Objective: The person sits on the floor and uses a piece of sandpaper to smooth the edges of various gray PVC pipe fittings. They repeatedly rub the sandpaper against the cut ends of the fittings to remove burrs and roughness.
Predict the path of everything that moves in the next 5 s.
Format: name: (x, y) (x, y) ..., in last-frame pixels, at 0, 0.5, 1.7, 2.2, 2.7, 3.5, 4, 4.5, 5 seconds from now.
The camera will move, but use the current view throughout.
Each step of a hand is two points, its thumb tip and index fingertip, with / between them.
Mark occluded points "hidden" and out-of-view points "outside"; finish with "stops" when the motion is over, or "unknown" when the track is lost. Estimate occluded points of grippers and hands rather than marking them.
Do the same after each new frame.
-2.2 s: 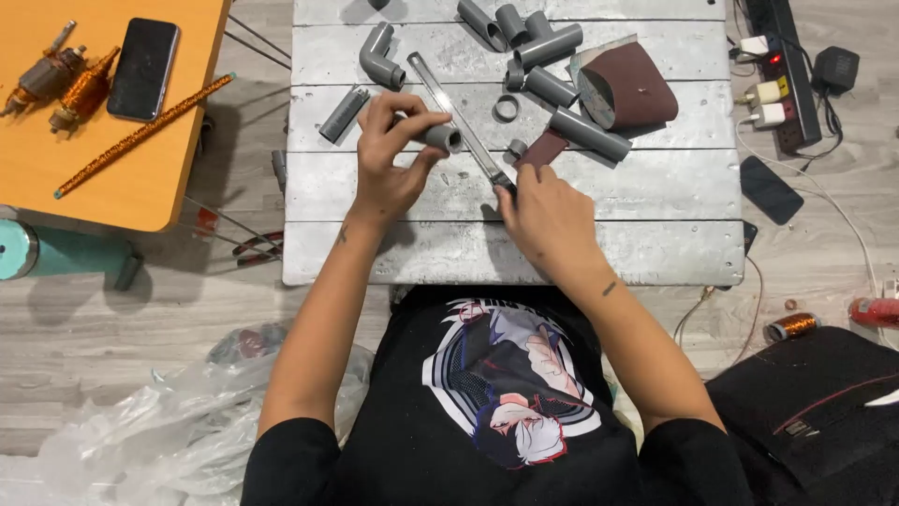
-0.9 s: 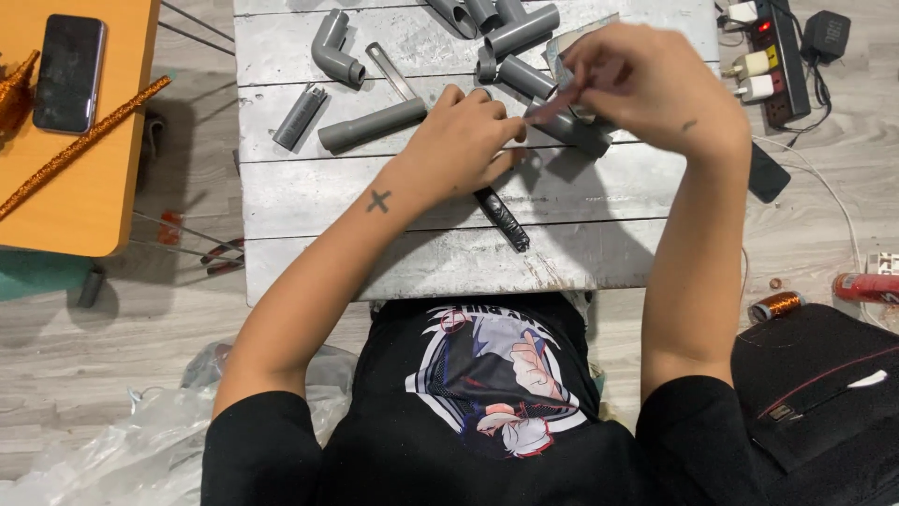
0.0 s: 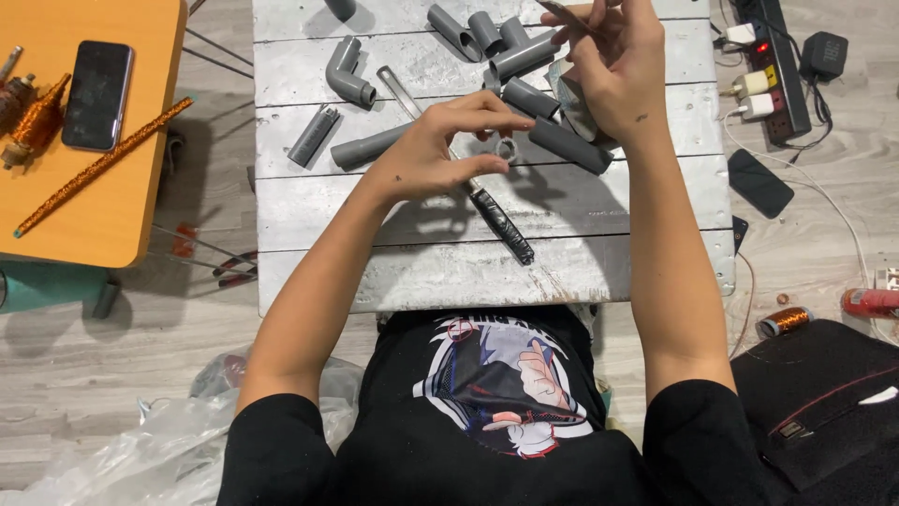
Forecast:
small gray PVC ring: (506, 148) (467, 102) (449, 92) (442, 89) (440, 72) (455, 74) (444, 62) (440, 66) hidden
small maroon sandpaper piece: (565, 14) (539, 33) (499, 35) (494, 53) (516, 58) (752, 18) (442, 42) (444, 60) (445, 56)
left hand: (512, 166)/(533, 126) (471, 120)/(467, 90) (442, 111)/(444, 82) (441, 101)/(450, 87) (440, 81)/(436, 37) (448, 91)/(447, 61) (439, 76)/(433, 57) (438, 73)/(436, 57) (447, 76)/(445, 65)
right hand: (588, 35)/(594, 29) (548, 59)/(563, 51) (538, 69)/(507, 32) (510, 75)/(503, 37) (517, 64)/(517, 42) (784, 20)/(782, 8) (465, 79)/(445, 33) (490, 104)/(461, 67) (486, 81)/(452, 60)

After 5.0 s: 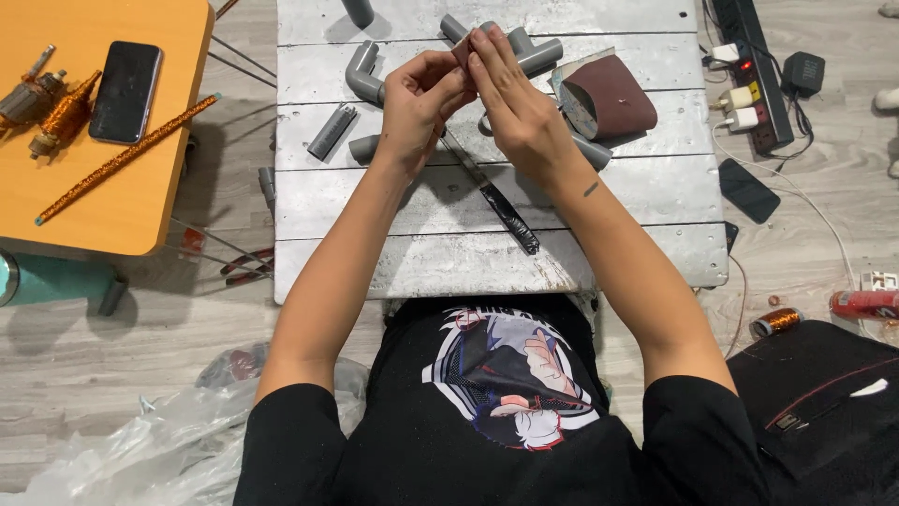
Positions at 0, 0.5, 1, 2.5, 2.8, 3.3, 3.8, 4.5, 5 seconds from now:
small maroon sandpaper piece: (465, 53) (465, 53) (468, 53) (475, 54) (501, 40) (475, 55) (470, 52) (483, 50) (496, 75)
right hand: (500, 78)/(472, 55) (506, 80)/(466, 60) (492, 76)/(473, 61) (505, 77)/(481, 60) (520, 74)/(513, 32) (494, 97)/(483, 50) (502, 104)/(482, 59) (516, 81)/(491, 61) (500, 87)/(488, 85)

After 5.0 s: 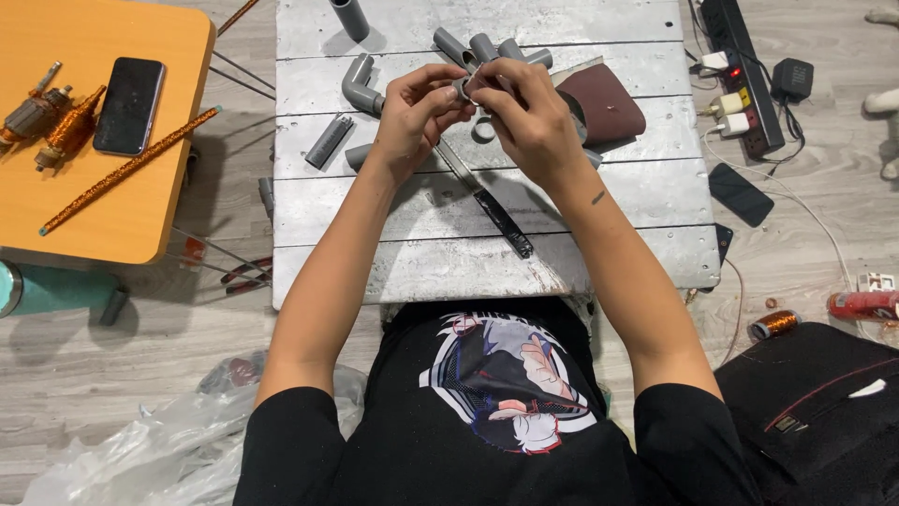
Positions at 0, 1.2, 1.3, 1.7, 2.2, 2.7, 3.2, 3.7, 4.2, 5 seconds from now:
small maroon sandpaper piece: (485, 82) hidden hidden (511, 121) (516, 98) (519, 98) (528, 70) (534, 84) (517, 63) (467, 65)
left hand: (454, 91)/(464, 76) (472, 104)/(480, 94) (474, 106)/(483, 94) (476, 107)/(482, 89) (472, 109)/(484, 91) (475, 100)/(484, 102) (454, 98)/(442, 80) (467, 111)/(454, 98) (476, 108)/(463, 88) (469, 96)/(463, 79)
right hand: (489, 93)/(477, 91) (489, 105)/(481, 100) (490, 107)/(481, 106) (490, 104)/(484, 109) (492, 103)/(486, 101) (496, 98)/(500, 107) (542, 73)/(541, 63) (516, 105)/(504, 71) (534, 72)/(556, 64) (480, 106)/(472, 57)

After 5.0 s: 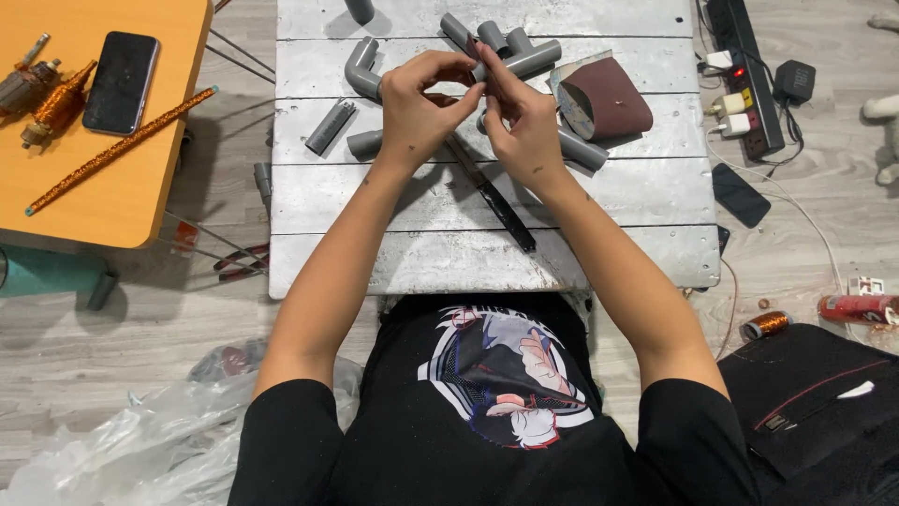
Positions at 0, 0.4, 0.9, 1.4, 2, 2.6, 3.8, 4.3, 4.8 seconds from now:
small maroon sandpaper piece: (478, 53) (476, 57) (492, 39) (471, 47) (477, 64) (481, 57) (477, 67) (479, 52) (490, 46)
left hand: (479, 86)/(474, 68) (467, 73)/(468, 55) (476, 79)/(470, 59) (482, 83)/(477, 67) (472, 76)/(471, 51) (477, 81)/(474, 56) (469, 72)/(470, 51) (490, 96)/(489, 73) (465, 75)/(463, 52)
right hand: (490, 97)/(484, 45) (490, 104)/(481, 50) (526, 86)/(515, 34) (496, 83)/(479, 61) (484, 103)/(479, 52) (487, 94)/(489, 43) (485, 105)/(480, 47) (494, 97)/(480, 33) (515, 91)/(505, 34)

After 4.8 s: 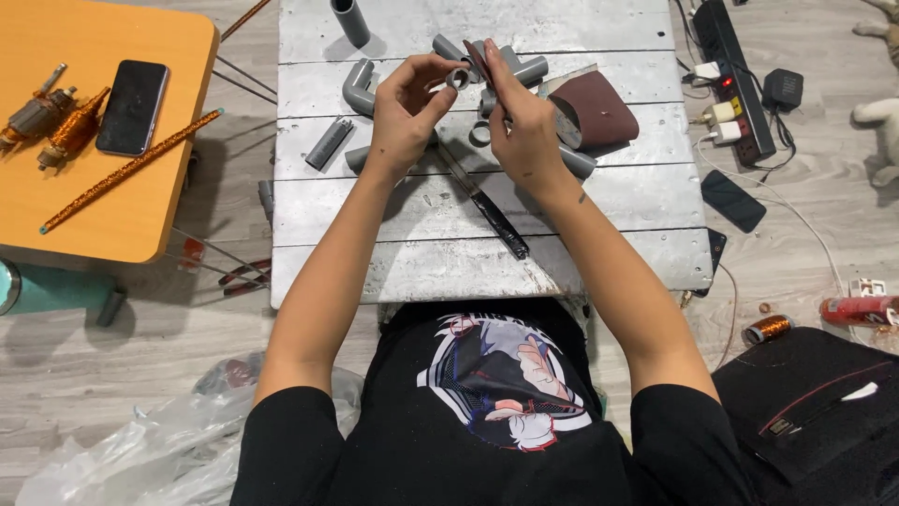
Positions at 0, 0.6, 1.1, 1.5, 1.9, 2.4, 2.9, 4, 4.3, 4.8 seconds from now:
small gray PVC ring: (458, 79) (470, 91) (470, 93) (466, 97) (465, 100) (470, 104) (473, 99) (472, 97) (472, 96) (454, 83)
small maroon sandpaper piece: (479, 62) (485, 82) (486, 78) (495, 83) (495, 93) (501, 125) (506, 88) (508, 78) (521, 69) (517, 72)
left hand: (456, 89)/(453, 68) (464, 101)/(461, 82) (463, 95)/(469, 82) (458, 88)/(471, 89) (462, 98)/(471, 95) (470, 104)/(476, 98) (470, 102)/(477, 90) (473, 101)/(486, 99) (471, 100)/(467, 103) (456, 98)/(446, 74)
right hand: (505, 104)/(492, 50) (491, 93)/(481, 75) (495, 95)/(487, 86) (491, 98)/(474, 88) (485, 106)/(477, 97) (501, 126)/(473, 106) (489, 102)/(488, 115) (493, 89)/(498, 113) (508, 78)/(498, 98) (513, 90)/(522, 41)

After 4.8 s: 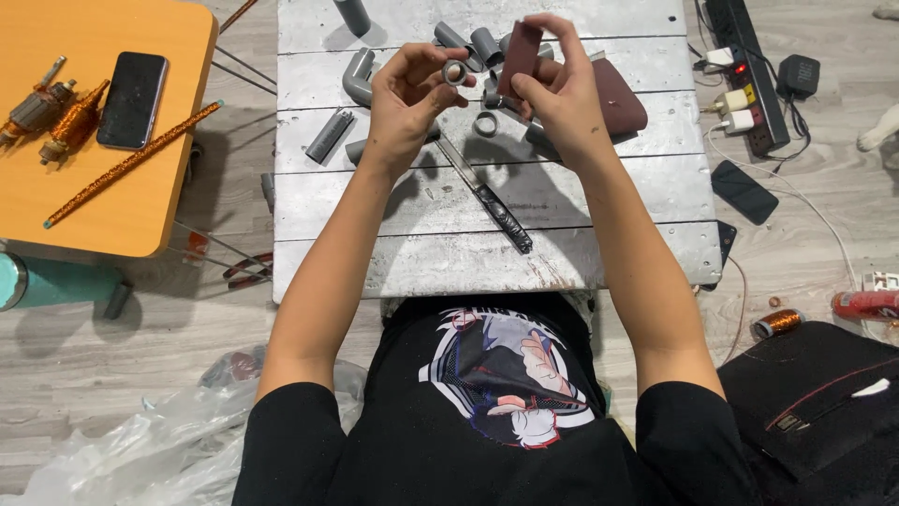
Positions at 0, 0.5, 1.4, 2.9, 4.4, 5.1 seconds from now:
small maroon sandpaper piece: (520, 59) (511, 79) (507, 67) (476, 75) (500, 48) (465, 58)
right hand: (515, 79)/(525, 27) (520, 69)/(529, 34) (528, 72)/(529, 39) (478, 109)/(468, 53) (506, 79)/(509, 21) (495, 104)/(478, 53)

